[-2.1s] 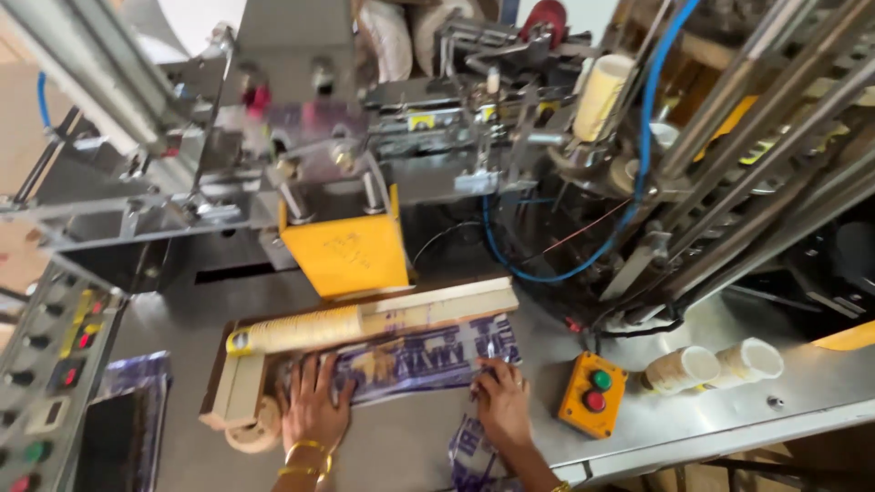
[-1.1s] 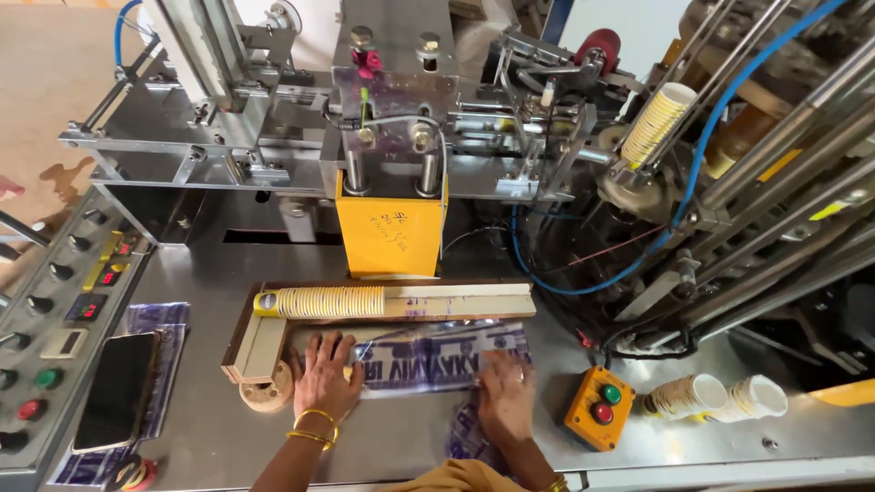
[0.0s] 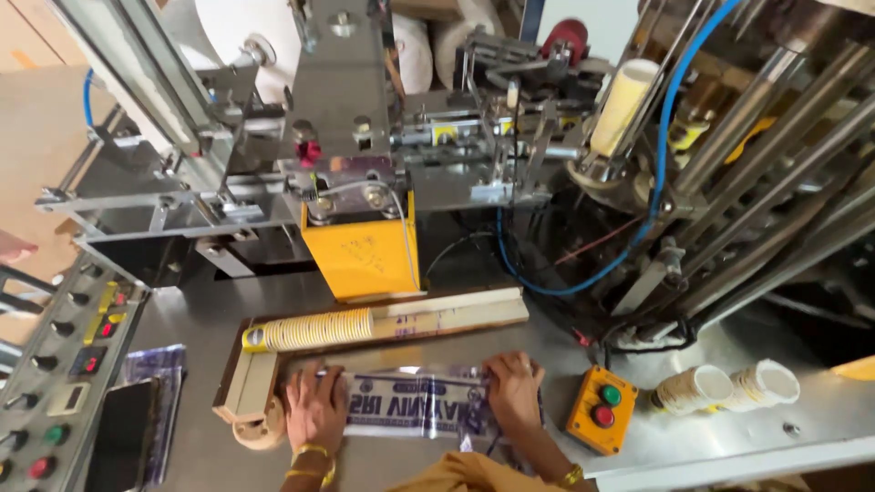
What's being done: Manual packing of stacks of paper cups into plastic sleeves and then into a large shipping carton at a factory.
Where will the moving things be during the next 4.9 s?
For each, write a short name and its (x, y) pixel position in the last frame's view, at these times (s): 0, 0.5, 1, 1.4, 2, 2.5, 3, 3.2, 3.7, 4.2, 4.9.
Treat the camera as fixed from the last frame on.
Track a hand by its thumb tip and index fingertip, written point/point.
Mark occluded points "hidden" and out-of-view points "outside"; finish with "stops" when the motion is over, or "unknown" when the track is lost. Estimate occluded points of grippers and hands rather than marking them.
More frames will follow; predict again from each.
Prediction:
clear plastic sleeve with purple print: (489, 435) (504, 431) (523, 452) (520, 464) (505, 455) (502, 450) (499, 446) (497, 444) (500, 485) (503, 491) (486, 441)
flat plastic sleeve with purple lettering: (417, 405) (416, 404) (424, 412) (435, 411) (423, 397) (410, 390) stops
left hand: (343, 383)/(340, 370) (392, 366)/(394, 361) (342, 398)/(333, 376) (369, 410)/(354, 372) (388, 430)/(385, 383) (355, 405)/(352, 385) (362, 408)/(354, 383) (362, 412)/(352, 376) (362, 419)/(355, 385) (360, 421)/(352, 386) (355, 400)/(346, 369)
right hand: (497, 379)/(486, 367) (514, 369)/(495, 363) (542, 389)/(532, 387) (520, 461)/(515, 455) (508, 435)/(504, 428) (498, 420)/(502, 405) (504, 415)/(507, 410) (508, 412)/(506, 406) (503, 417)/(500, 423) (504, 418)/(498, 425) (494, 403)/(493, 403)

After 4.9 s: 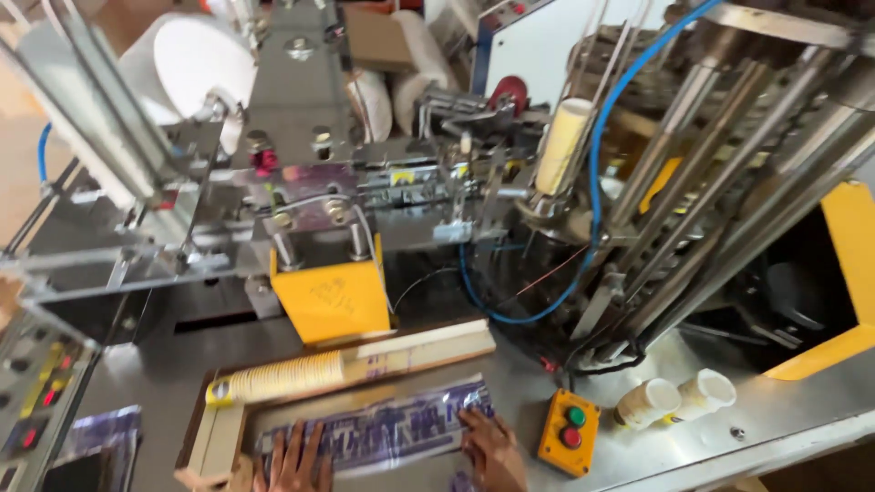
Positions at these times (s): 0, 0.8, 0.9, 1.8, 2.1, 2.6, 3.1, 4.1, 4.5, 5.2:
long stack of yellow paper cups: (276, 379) (276, 379) (276, 379) (276, 379) (276, 379) (276, 379) (303, 373) (314, 360) (301, 361) (306, 371)
clear plastic sleeve with purple print: (463, 482) hidden hidden hidden outside (477, 487) (446, 474) (442, 461) (472, 466) (444, 468)
short stack of yellow paper cups: (563, 139) (563, 139) (569, 132) (482, 282) (453, 331) (393, 369) (388, 373) (382, 376) hidden hidden
small bunch of nested yellow paper cups: hidden hidden hidden hidden hidden hidden hidden hidden (441, 359) (456, 348)
left hand: (326, 454)/(316, 421) (578, 154)/(561, 97) (588, 142)/(581, 89) unknown

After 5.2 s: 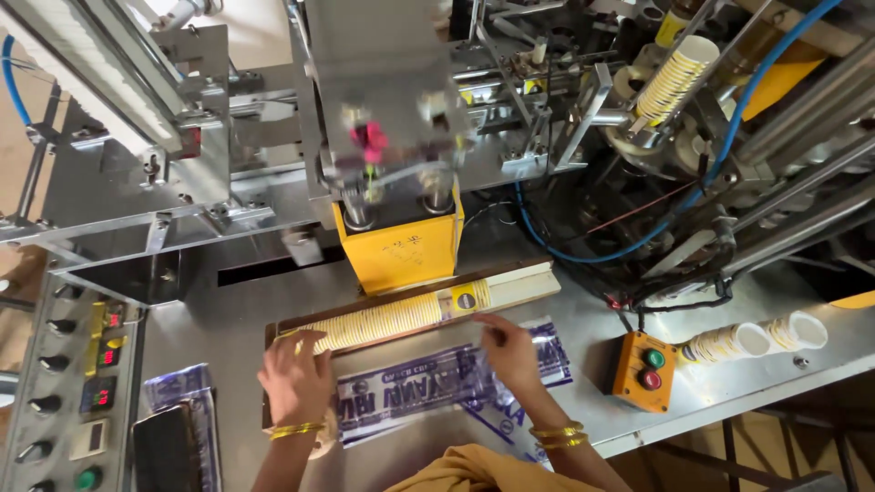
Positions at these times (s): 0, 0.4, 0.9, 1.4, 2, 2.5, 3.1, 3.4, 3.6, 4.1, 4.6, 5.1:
long stack of yellow paper cups: (361, 327) (359, 329) (371, 323) (381, 332) (392, 324) (499, 354) outside outside outside outside outside outside
clear plastic sleeve with purple print: (503, 407) (481, 404) (510, 406) (498, 404) (496, 410) (532, 367) outside outside outside outside outside (622, 484)
yellow paper cup: hidden hidden (498, 319) (473, 311) hidden hidden hidden hidden hidden hidden hidden hidden
left hand: (332, 350)/(327, 330) (440, 323)/(433, 292) (408, 331)/(404, 297) (333, 353)/(327, 335) (337, 364)/(332, 325) (479, 459)/(448, 328) outside outside outside outside outside outside
right hand: (494, 331)/(483, 320) (448, 313)/(450, 309) (513, 333)/(517, 329) (485, 322)/(488, 321) (461, 308)/(459, 308) (511, 266)/(525, 248) (657, 407)/(608, 341) (666, 450)/(606, 383) (667, 474)/(611, 391) outside/(626, 409) outside/(670, 393) (818, 412)/(720, 336)

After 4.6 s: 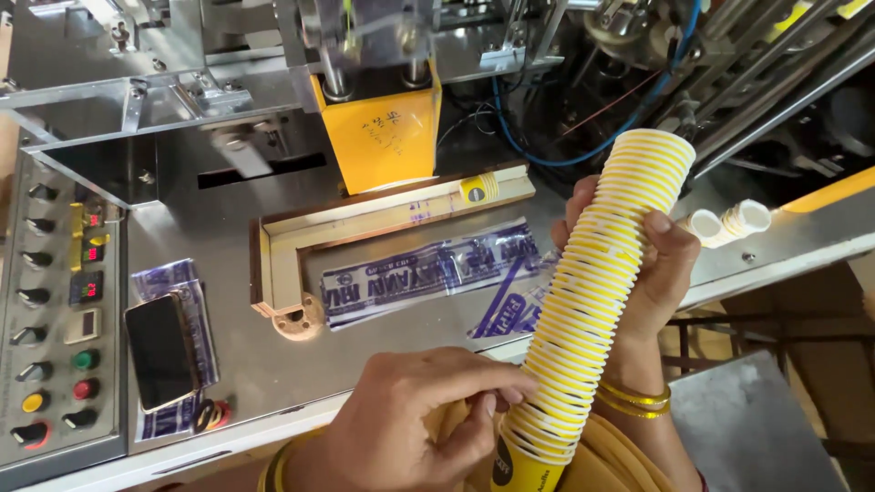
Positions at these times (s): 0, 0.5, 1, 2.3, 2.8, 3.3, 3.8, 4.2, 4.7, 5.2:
long stack of yellow paper cups: (591, 312) (638, 268) (659, 234) (568, 232) (564, 237) (567, 231) (577, 226) stops
clear plastic sleeve with purple print: (517, 301) (568, 262) (591, 237) (502, 222) (498, 229) (512, 209) hidden hidden hidden hidden
left hand: (489, 411)/(528, 381) (563, 372)/(602, 335) (609, 327)/(635, 296) (502, 308)/(524, 281) (483, 299)/(519, 247) (500, 288)/(527, 246) (503, 264)/(540, 213) (508, 264)/(543, 207) (514, 262)/(544, 212) (513, 252)/(542, 213)
right hand: (663, 218)/(607, 178) (711, 170)/(648, 141) (713, 142)/(647, 119) (629, 142)/(561, 129) (630, 163)/(567, 123) (636, 155)/(564, 131) (649, 154)/(569, 131) (647, 160)/(568, 131) (642, 169)/(607, 69) (658, 172)/(632, 54)

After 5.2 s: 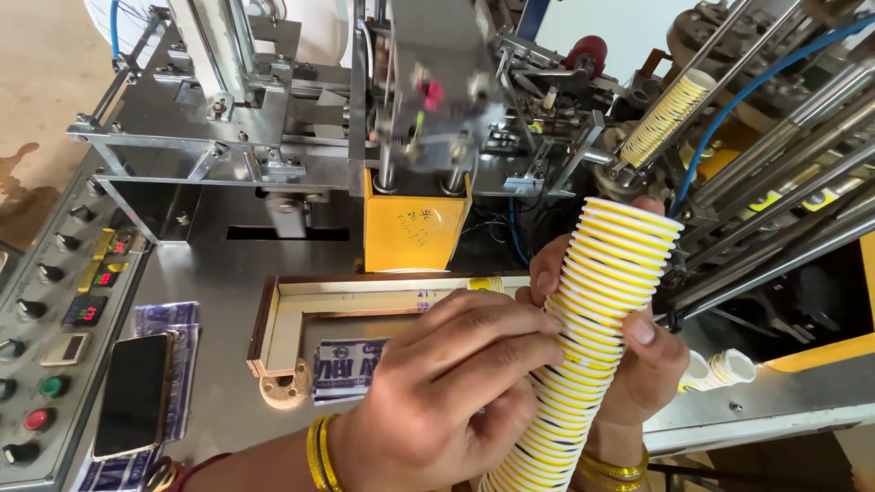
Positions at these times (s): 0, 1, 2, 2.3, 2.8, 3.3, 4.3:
long stack of yellow paper cups: (577, 358) (583, 356) (576, 355) (576, 355) (595, 361) (580, 345) (418, 377)
left hand: (519, 369)/(551, 342) (532, 345)/(561, 307) (534, 313)/(571, 265) (541, 303)/(577, 263) (523, 361)/(516, 267) (484, 458)/(487, 373) (425, 304)/(431, 277)
right hand: (649, 323)/(632, 221) (641, 345)/(630, 219) (641, 359)/(630, 220) (641, 359)/(626, 212) (654, 350)/(648, 215) (640, 290)/(664, 235) (498, 482)/(480, 445)

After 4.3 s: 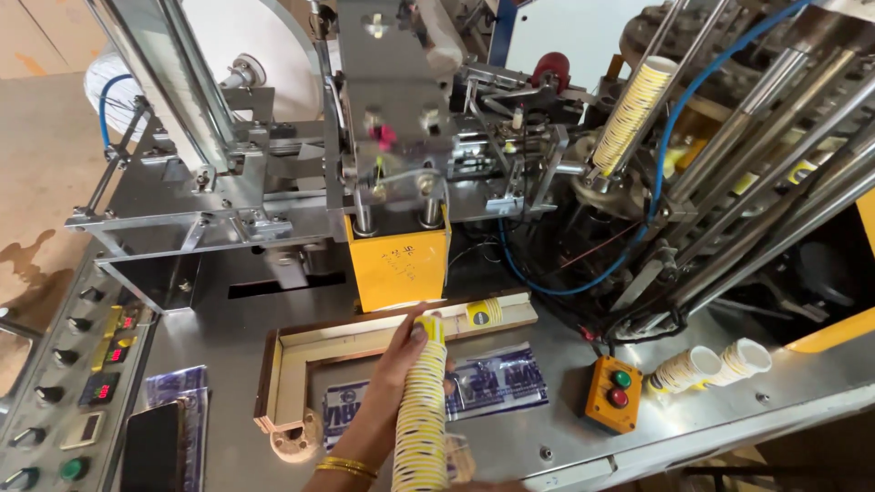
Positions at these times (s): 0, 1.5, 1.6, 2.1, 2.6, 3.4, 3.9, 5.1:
long stack of yellow paper cups: (422, 410) (484, 427) (487, 422) (493, 420) (476, 472) (574, 369) hidden hidden
clear plastic sleeve with purple print: hidden (483, 290) (475, 281) (514, 313) (477, 442) (578, 347) (536, 466) (518, 418)
left hand: (421, 335)/(427, 306) (490, 329)/(485, 297) (482, 321)/(482, 295) (471, 348)/(449, 336) outside (549, 121)/(559, 120) (484, 438)/(491, 442) (492, 390)/(503, 379)
right hand: outside/(492, 473) (497, 313)/(481, 307) (519, 310)/(503, 299) (556, 379)/(548, 367) outside (650, 153)/(667, 146) (620, 470)/(610, 477) (522, 408)/(527, 388)

